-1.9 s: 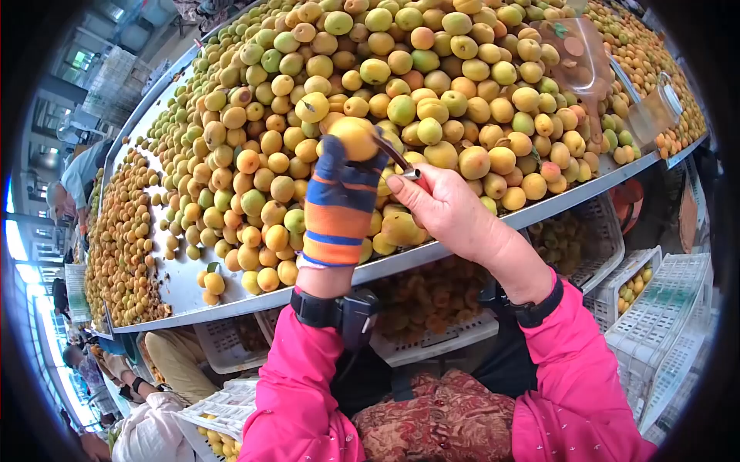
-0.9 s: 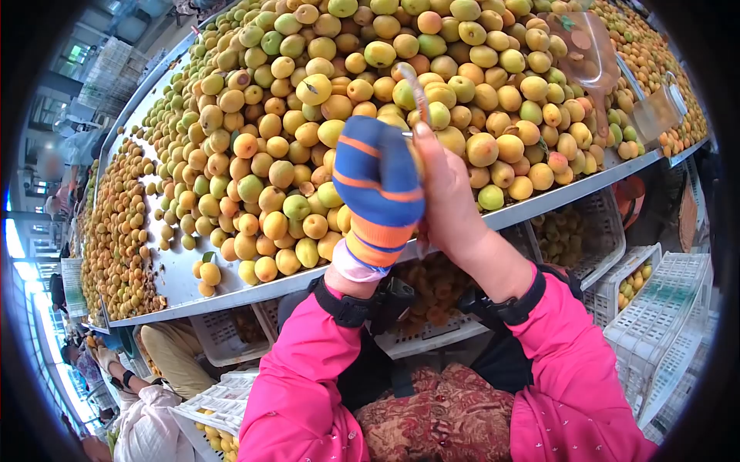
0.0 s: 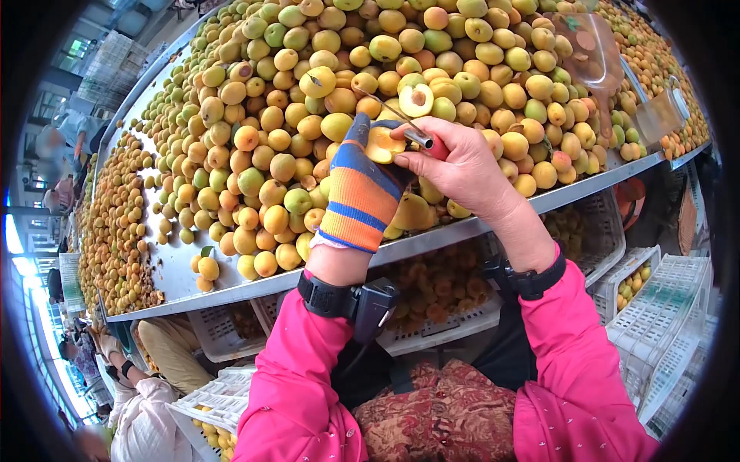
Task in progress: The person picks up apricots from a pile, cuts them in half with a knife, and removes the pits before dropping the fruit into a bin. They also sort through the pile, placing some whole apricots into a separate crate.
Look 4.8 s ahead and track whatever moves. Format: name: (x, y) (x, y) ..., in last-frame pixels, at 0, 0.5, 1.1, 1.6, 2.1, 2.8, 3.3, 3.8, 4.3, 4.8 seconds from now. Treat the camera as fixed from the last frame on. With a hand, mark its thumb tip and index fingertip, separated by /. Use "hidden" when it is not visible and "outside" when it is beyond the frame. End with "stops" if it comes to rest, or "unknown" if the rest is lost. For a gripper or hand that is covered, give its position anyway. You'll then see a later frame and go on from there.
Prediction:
red-handled curved pitting knife: (421, 137) (476, 87) (458, 101) (513, 80) (551, 106) (541, 92) (515, 119) (430, 135) (503, 86) (461, 93)
yellow-orange apricot: (385, 142) (472, 251) hidden hidden hidden hidden hidden hidden hidden hidden
apricot half with pit: (415, 99) (417, 100) (425, 109) (413, 118) (454, 157) (462, 168) (454, 168) (414, 138) hidden hidden
left hand: (360, 120)/(388, 117) (402, 109)/(391, 99) (432, 120)/(414, 86) (425, 115)/(415, 97) (432, 120)/(460, 135) (457, 162)/(458, 154) (423, 125)/(470, 160) (380, 113)/(417, 120) (473, 258)/(460, 215) (268, 128)/(250, 121)
right hand: (402, 158)/(402, 136) (453, 98)/(457, 96) (446, 113)/(443, 90) (481, 81)/(479, 79) (573, 68)/(549, 100) (535, 69)/(520, 113) (533, 72)/(522, 97) (418, 143)/(430, 124) (468, 89)/(482, 80) (438, 98)/(448, 88)

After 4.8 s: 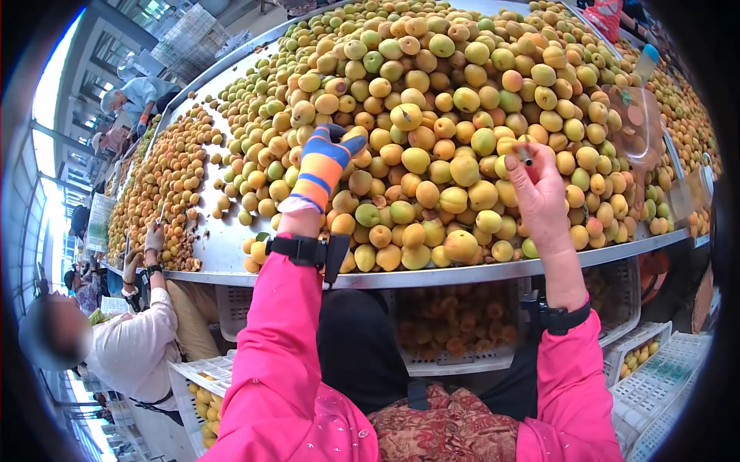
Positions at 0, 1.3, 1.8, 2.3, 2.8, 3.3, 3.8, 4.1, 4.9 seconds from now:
red-handled curved pitting knife: (525, 157) (477, 179) (472, 180) (491, 182) (504, 178) (501, 175) (498, 184) (525, 167) (500, 169)
orange apricot: (355, 139) (451, 158) (450, 159) (454, 161) (455, 160) (451, 160) (445, 176) (499, 168) (486, 194)
left hand: (356, 145)/(340, 134) (449, 168)/(466, 154) (448, 165)/(452, 148) (466, 178)/(455, 150) (461, 176)/(451, 150) (451, 167)/(447, 151) (447, 192)/(435, 166) (476, 159)/(486, 165) (471, 179)/(469, 184)
right hand: (508, 159)/(515, 151) (471, 192)/(462, 196) (465, 191)/(458, 197) (480, 189)/(469, 182) (496, 183)/(489, 194) (492, 186)/(483, 191) (492, 194)/(488, 192) (514, 179)/(514, 158) (489, 183)/(479, 183)

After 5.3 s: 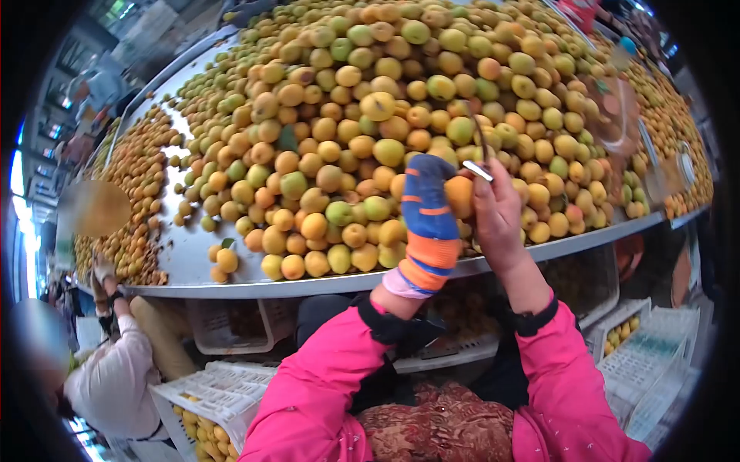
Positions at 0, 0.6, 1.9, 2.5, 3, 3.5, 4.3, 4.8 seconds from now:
red-handled curved pitting knife: (482, 169) (479, 156) (463, 166) (506, 160) (543, 146) (491, 168) (591, 180) (573, 161)
orange apricot: (459, 195) (468, 182) (448, 182) (471, 178) (477, 190) (461, 189) (487, 228) (481, 233)
left hand: (437, 168)/(449, 174) (456, 171)/(449, 181) (443, 154)/(439, 170) (471, 179)/(481, 164) (471, 200)/(473, 176) (469, 195)/(463, 171) (485, 199)/(489, 203) (472, 218)/(487, 190)
right hand: (472, 179)/(466, 172) (465, 179)/(451, 174) (454, 171)/(449, 177) (486, 157)/(478, 151) (530, 143)/(516, 146) (476, 164)/(472, 162) (593, 155)/(562, 178) (574, 146)/(552, 166)

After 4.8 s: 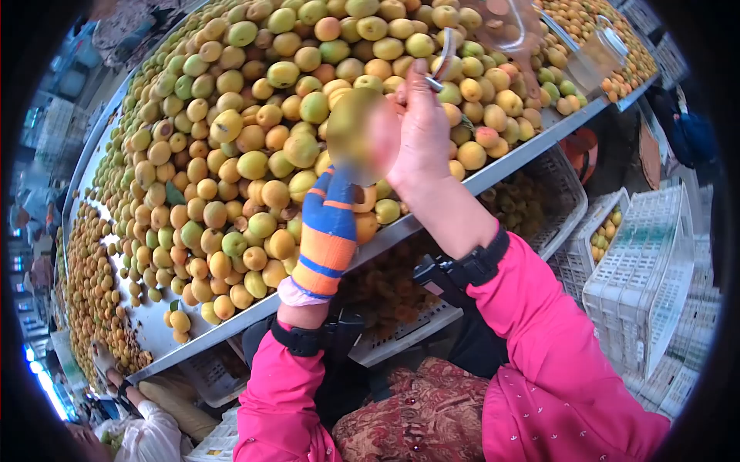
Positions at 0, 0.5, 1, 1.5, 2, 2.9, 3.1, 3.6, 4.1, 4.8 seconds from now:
red-handled curved pitting knife: (431, 81) (416, 83) (415, 113) (456, 76) (556, 322) (550, 412) (536, 418) (351, 415) (110, 334) (147, 341)
orange apricot: (363, 208) (332, 193) (344, 178) (271, 185) (413, 373) (373, 354) hidden hidden hidden hidden
handful of green apricots: hidden hidden hidden hidden hidden hidden hidden hidden (186, 236) (143, 250)
left hand: (347, 197)/(350, 161) (337, 187)/(328, 159) (345, 176)/(343, 161) (266, 158)/(280, 140) (418, 355)/(423, 347) (351, 339)/(372, 342) (378, 349)/(381, 330) (379, 436)/(391, 413) (96, 325)/(99, 322) (136, 344)/(134, 337)
right hand: (424, 63)/(406, 99) (411, 63)/(388, 92) (414, 92)/(388, 120) (446, 58)/(439, 75) (546, 333)/(536, 327) (535, 411)/(534, 411) (525, 414)/(517, 416) outside/(381, 407) (182, 258)/(188, 228) (144, 244)/(143, 243)

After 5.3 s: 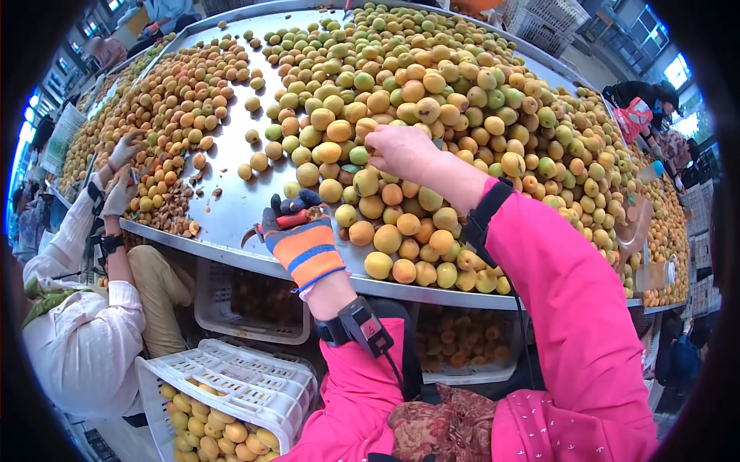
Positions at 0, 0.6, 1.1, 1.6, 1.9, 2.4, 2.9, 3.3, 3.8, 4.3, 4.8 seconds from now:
red-handled curved pitting knife: (286, 222) (302, 210) (346, 200) (364, 194) (387, 175) (382, 169) (381, 172) (390, 173) (416, 191) stops
handful of green apricots: (375, 147) (374, 157) (604, 384) (595, 442) hidden hidden hidden hidden hidden hidden hidden
yellow-green apricot: hidden hidden hidden hidden hidden (575, 230) (566, 287) (622, 315) hidden hidden hidden
green apricot: hidden hidden hidden (556, 290) (556, 290) (556, 290) (553, 291) (618, 304) hidden hidden hidden
left hand: (266, 209)/(273, 200) (279, 195)/(290, 185) (435, 189)/(443, 187) (360, 173)/(372, 177) (388, 153)/(401, 160) (371, 150)/(384, 145) (369, 151)/(385, 146) (384, 149)/(394, 148) (422, 169)/(424, 164) (420, 185)/(415, 160) (421, 178)/(417, 163)
right hand: (379, 160)/(377, 155) (381, 171)/(380, 155) (623, 373)/(616, 367) (627, 426)/(630, 434) (638, 319)/(640, 307) (571, 236)/(574, 225) (554, 296)/(566, 294) (620, 315)/(617, 316) (647, 380)/(652, 379) (628, 285)/(634, 279) (623, 287)/(625, 277)

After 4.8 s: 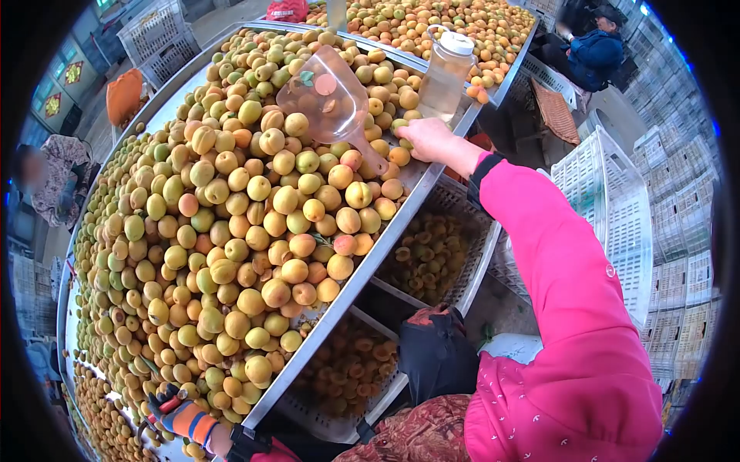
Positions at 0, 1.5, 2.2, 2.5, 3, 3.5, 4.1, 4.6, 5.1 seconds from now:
red-handled curved pitting knife: (166, 407) (171, 406) (170, 401) (167, 400) (169, 399) (172, 395) (172, 392) (171, 397) (177, 391)
small handful of green apricots: (406, 139) (398, 127) (632, 233) hidden hidden hidden hidden hidden hidden
clear pink plastic scoop: (327, 99) (327, 99) (327, 99) (327, 98) (387, 68) (398, 75) stops
yellow-green apricot: hidden hidden hidden hidden hidden hidden (345, 130) (451, 110) hidden
left hand: (154, 400)/(148, 389) (153, 401)/(153, 388) (155, 396)/(158, 383) (151, 392)/(157, 381) (153, 392)/(160, 379) (157, 388)/(162, 373) (158, 386)/(164, 372) (156, 391)/(161, 378) (161, 382)/(168, 371)
right hand: (418, 147)/(407, 136) (408, 136)/(405, 120) (560, 188)/(571, 163) (347, 149)/(367, 140) (379, 101)/(391, 94) (354, 143)/(356, 136) (350, 137)/(346, 133) (454, 117)/(463, 105) (504, 164)/(503, 146)

